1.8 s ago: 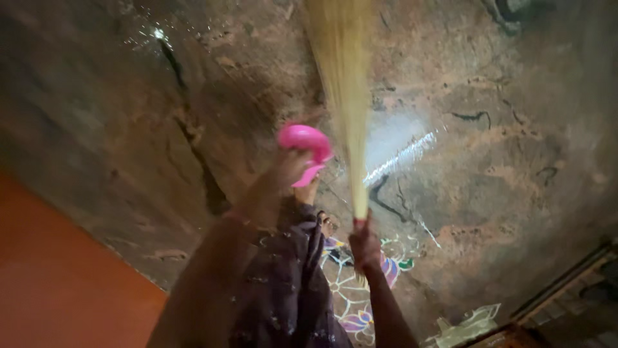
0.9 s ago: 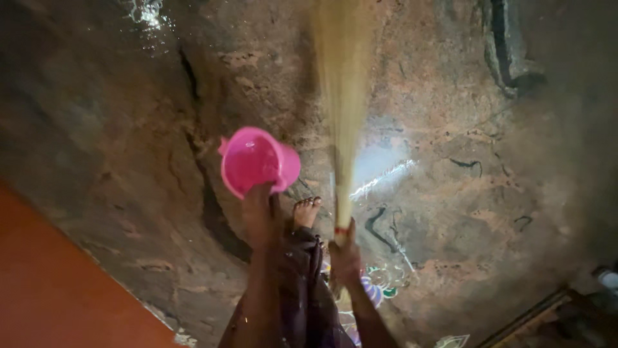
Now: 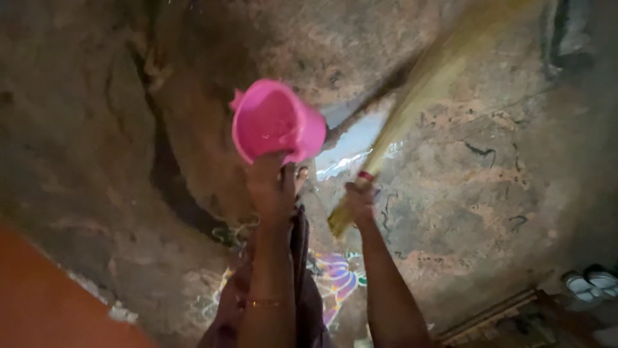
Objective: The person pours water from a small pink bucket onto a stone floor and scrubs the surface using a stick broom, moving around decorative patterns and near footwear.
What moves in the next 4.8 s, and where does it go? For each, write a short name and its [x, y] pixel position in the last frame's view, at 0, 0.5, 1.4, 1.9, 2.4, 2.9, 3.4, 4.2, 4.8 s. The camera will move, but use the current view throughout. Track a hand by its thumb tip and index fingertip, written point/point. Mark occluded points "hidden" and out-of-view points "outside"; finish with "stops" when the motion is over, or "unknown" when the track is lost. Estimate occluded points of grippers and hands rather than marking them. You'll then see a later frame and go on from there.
small pink plastic bucket: [278, 124] [274, 127] [197, 159] [186, 167] [231, 140] [253, 126] [270, 93] outside outside
stick broom with red band: [413, 102] [449, 66] [354, 157] [240, 84] [294, 45] [467, 63] [430, 10] outside outside
left hand: [290, 165]/[289, 151] [282, 160]/[278, 149] [216, 198]/[210, 183] [201, 196]/[195, 187] [253, 175]/[248, 162] [270, 161]/[269, 147] [288, 137]/[287, 120] [385, 22]/outside outside
right hand: [347, 184]/[358, 181] [377, 146]/[379, 144] [276, 171]/[297, 161] [273, 161]/[274, 166] [310, 111]/[300, 115] [387, 107]/[400, 105] [407, 79]/[421, 72] [458, 59]/[488, 5] outside

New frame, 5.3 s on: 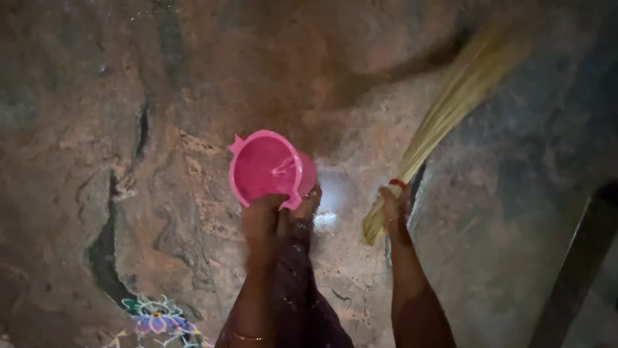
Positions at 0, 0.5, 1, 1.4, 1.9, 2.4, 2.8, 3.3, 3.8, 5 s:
small pink plastic bucket: [271, 171] [280, 154] [303, 126] [334, 103] [286, 90] [206, 110] [176, 96] [159, 101] [124, 85] [240, 148]
stick broom with red band: [436, 126] [303, 86] [366, 64] [419, 28] [282, 45] outside outside outside outside [160, 46]
left hand: [282, 208]/[281, 198] [296, 189]/[292, 180] [322, 162]/[320, 153] [349, 136]/[342, 124] [310, 116]/[303, 113] [242, 125]/[227, 128] [214, 105]/[203, 106] [192, 97]/[183, 105] [162, 81]/[139, 72] [272, 121]/[267, 132]
right hand: [382, 190]/[402, 183] [349, 171]/[355, 160] [371, 134]/[375, 122] [406, 106]/[419, 92] [326, 83]/[328, 59] [300, 65]/[307, 42] [305, 23]/outside outside outside [257, 50]/[245, 42]

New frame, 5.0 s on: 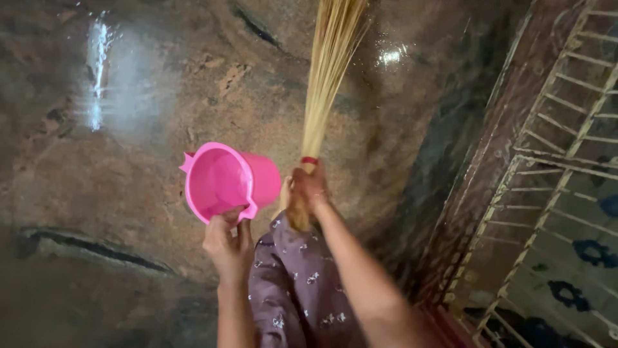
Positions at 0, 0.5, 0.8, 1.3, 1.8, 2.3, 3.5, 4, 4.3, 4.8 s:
small pink plastic bucket: [230, 184] [288, 203] [313, 185] [351, 169] [348, 137] [306, 100] [400, 15] [378, 36] [364, 48] [360, 44]
stick broom with red band: [321, 102] [338, 197] [451, 121] [374, 121] [400, 156] [415, 81] [514, 2] [349, 50] [384, 46] [427, 72]
left hand: [245, 214]/[237, 213] [302, 230]/[296, 228] [329, 217]/[325, 214] [361, 202]/[355, 203] [364, 170]/[361, 163] [323, 131]/[326, 119] [409, 53]/[417, 33] [393, 70]/[397, 55] [379, 77]/[380, 64] [377, 72]/[375, 63]
right hand: [296, 172]/[304, 164] [414, 233]/[397, 213] [476, 196]/[472, 167] [435, 171]/[422, 160] [363, 187]/[375, 178] [365, 144]/[377, 140] [468, 49]/[477, 46] [404, 120]/[402, 118] [451, 91]/[440, 90] [405, 136]/[414, 117]

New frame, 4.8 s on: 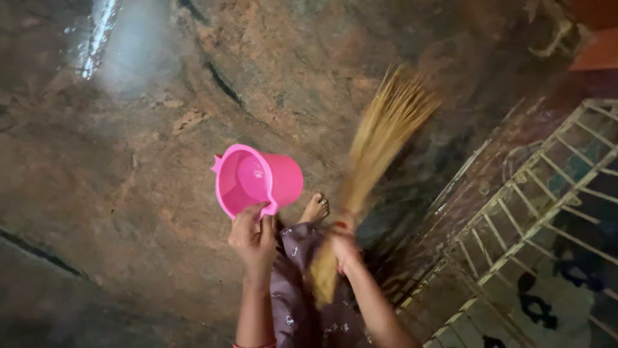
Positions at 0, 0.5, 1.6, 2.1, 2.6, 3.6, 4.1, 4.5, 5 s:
small pink plastic bucket: [257, 182] [203, 197] [173, 147] [158, 151] [152, 160] [194, 158] [193, 158] [198, 154] [203, 146]
stick broom with red band: [362, 176] [242, 132] [204, 56] [177, 36] outside [340, 73] [434, 80] [466, 97] [410, 92]
left hand: [267, 210]/[264, 204] [222, 222]/[217, 215] [193, 165]/[187, 158] [180, 163]/[174, 159] [172, 169]/[169, 170] [209, 173]/[204, 171] [209, 174]/[203, 174] [213, 172]/[208, 170] [217, 164]/[211, 163]
right hand: [324, 231]/[341, 211] [285, 201]/[278, 178] [262, 118]/[254, 102] [211, 92]/[202, 69] [275, 30]/[287, 3] [346, 149]/[350, 127] [393, 145]/[400, 126] [409, 152]/[417, 145] [380, 89]/[386, 88]

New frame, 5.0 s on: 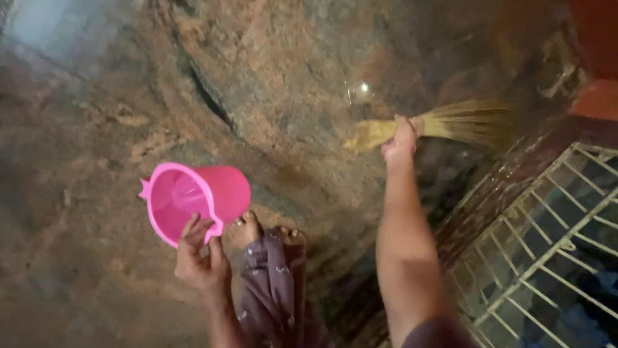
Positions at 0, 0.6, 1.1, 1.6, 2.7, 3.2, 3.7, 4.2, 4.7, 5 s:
small pink plastic bucket: [196, 201] [191, 206] [133, 224] [154, 205] outside outside outside outside hidden hidden
stick broom with red band: [435, 127] [354, 86] [103, 107] [345, 9] [387, 141] outside hidden hidden hidden hidden
left hand: [216, 226]/[209, 228] [213, 232]/[206, 228] [164, 245]/[157, 245] [180, 230]/[173, 229] outside outside outside outside unknown
right hand: [401, 118]/[406, 117] [297, 181]/[312, 163] [205, 141]/[209, 136] [330, 89]/[343, 66] [351, 235]/[366, 187] outside unknown

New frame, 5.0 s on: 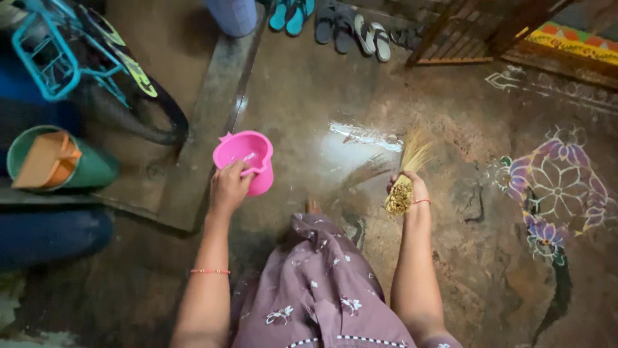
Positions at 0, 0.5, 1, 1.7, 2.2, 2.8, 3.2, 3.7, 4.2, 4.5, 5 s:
small pink plastic bucket: [244, 161] [264, 74] [229, 21] [316, 3] outside outside outside outside [512, 18] outside [425, 19]
stick broom with red band: [407, 174] [398, 119] [380, 82] [377, 92] [412, 86] [421, 37] [406, 38] [405, 36] [404, 58] [418, 45] [428, 60]
left hand: [253, 172]/[245, 169] [269, 83]/[261, 79] [237, 27]/[234, 21] [329, 4]/[328, 1] outside outside outside outside outside/[522, 6] outside [424, 20]/[421, 24]
right hand: [405, 169]/[400, 173] [398, 109]/[393, 112] [379, 85]/[375, 88] [373, 92]/[370, 95] [411, 85]/[407, 86] [420, 40]/[416, 40] [404, 37]/[400, 37] [402, 35]/[398, 36] [396, 54]/[393, 56] [407, 41]/[402, 42] [426, 58]/[422, 60]

